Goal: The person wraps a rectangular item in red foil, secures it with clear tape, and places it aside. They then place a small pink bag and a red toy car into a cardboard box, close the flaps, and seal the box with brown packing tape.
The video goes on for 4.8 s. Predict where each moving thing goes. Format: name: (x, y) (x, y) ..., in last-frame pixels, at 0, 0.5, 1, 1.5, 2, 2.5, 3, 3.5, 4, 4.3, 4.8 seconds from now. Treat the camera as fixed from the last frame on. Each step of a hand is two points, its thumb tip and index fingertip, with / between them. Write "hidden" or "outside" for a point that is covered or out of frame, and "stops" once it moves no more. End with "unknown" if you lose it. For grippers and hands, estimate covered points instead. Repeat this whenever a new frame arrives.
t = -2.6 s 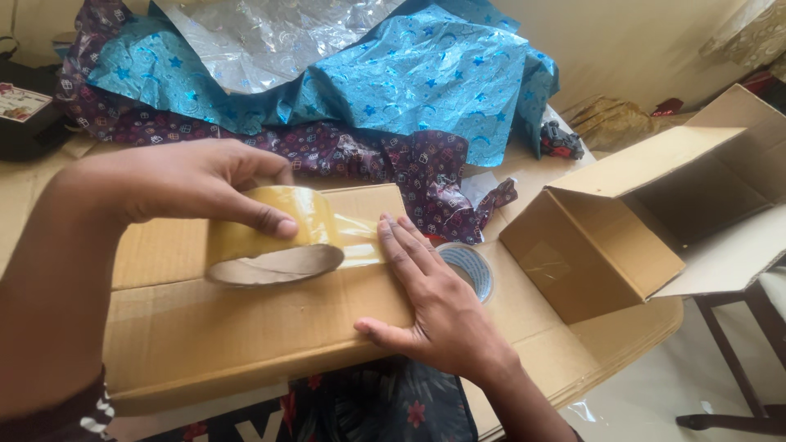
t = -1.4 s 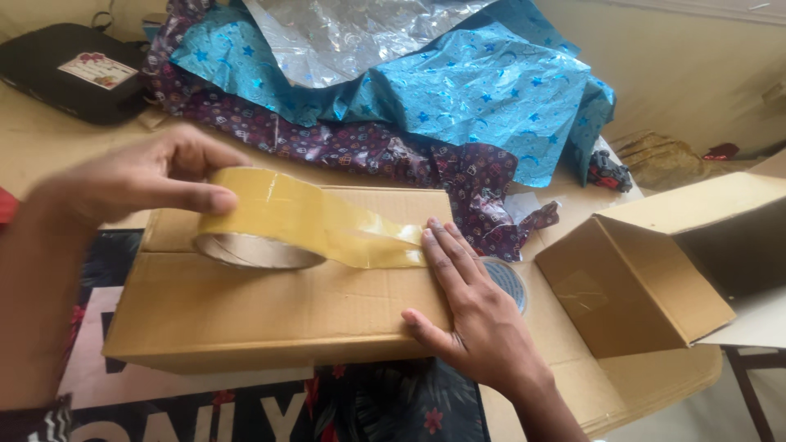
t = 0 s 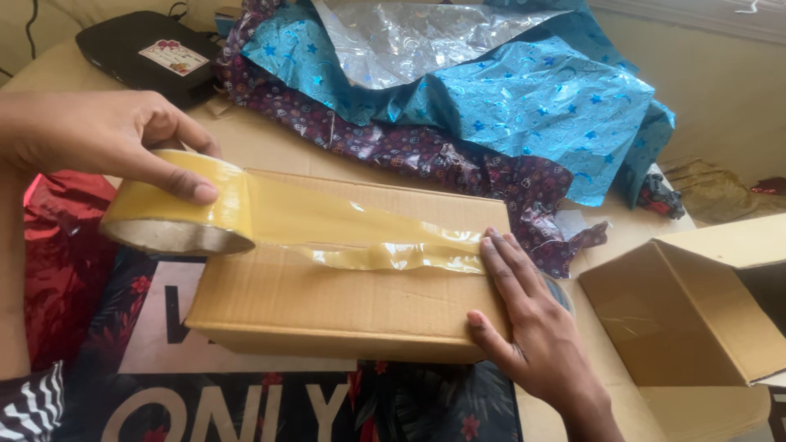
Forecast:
closed cardboard box: (350, 270) (350, 270) (350, 270) (350, 270) (350, 270) (346, 253) (333, 259) (272, 215) (272, 202) stops
brown packing tape roll: (179, 206) (132, 208) (151, 237) (154, 235) (167, 247) (157, 245) (134, 318) (242, 390) (265, 383) (273, 363) (266, 389)
left hand: (217, 201)/(224, 184) (205, 214)/(160, 191) (216, 237)/(187, 227) (196, 228)/(182, 223) (209, 240)/(216, 202) (210, 240)/(242, 155) (182, 291)/(174, 216) (232, 343)/(163, 290) (255, 421)/(193, 372) (274, 404)/(269, 374) (263, 400)/(258, 365)
right hand: (470, 311)/(490, 238) (470, 307)/(486, 237) (471, 305)/(485, 235) (470, 307)/(482, 237) (479, 301)/(544, 235) (347, 348)/(398, 230) (318, 354)/(315, 259) (366, 247)/(339, 208) (381, 283)/(382, 276) (332, 334)/(305, 315) (314, 324)/(264, 317)

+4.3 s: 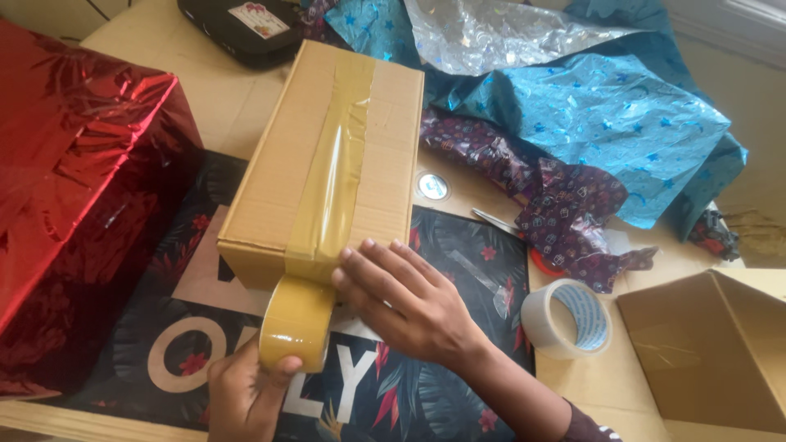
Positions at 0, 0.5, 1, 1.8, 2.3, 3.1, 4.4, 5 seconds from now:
brown packing tape roll: (298, 323) (286, 349) (290, 346) (294, 348) (303, 349) (300, 349) (291, 354) (291, 351)
red-handled scissors: (524, 239) (524, 239) (524, 239) (524, 242) (462, 267) (524, 279) (376, 303) (376, 302)
left hand: (295, 359)/(293, 334) (283, 357)/(281, 326) (294, 357)/(253, 307) (313, 360)/(284, 301) (313, 363)/(279, 300) (296, 359)/(281, 301) (281, 375)/(293, 310) (276, 370)/(292, 310)
right hand: (361, 302)/(340, 277) (344, 291)/(301, 274) (460, 310)/(452, 296) (514, 242)/(517, 233) (443, 260)/(453, 240) (539, 303)/(526, 278) (399, 350)/(427, 319) (401, 345)/(429, 316)

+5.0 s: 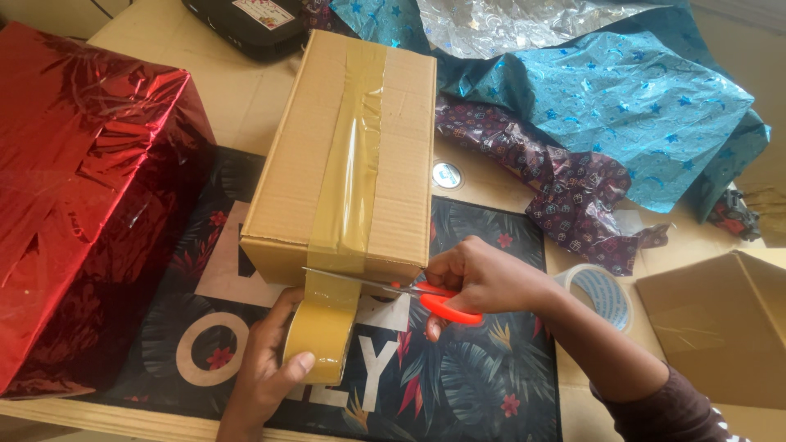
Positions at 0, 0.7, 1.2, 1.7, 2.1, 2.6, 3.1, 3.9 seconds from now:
brown packing tape roll: (319, 339) (293, 393) (262, 393) (269, 392) stops
red-handled scissors: (411, 291) (443, 326) (446, 340) stops
left hand: (307, 358)/(319, 299) (257, 420)/(285, 341) (220, 411)/(261, 344) (225, 407)/(265, 332) (228, 407)/(276, 340) (222, 414)/(260, 334) (227, 412)/(274, 339) (230, 409)/(275, 347)
right hand: (429, 334)/(456, 305) (472, 342)/(474, 316) (433, 314)/(430, 302) (336, 273)/(342, 266) (334, 297)/(339, 297) (340, 284)/(337, 267) (321, 333)/(309, 270) (383, 225)/(374, 166)

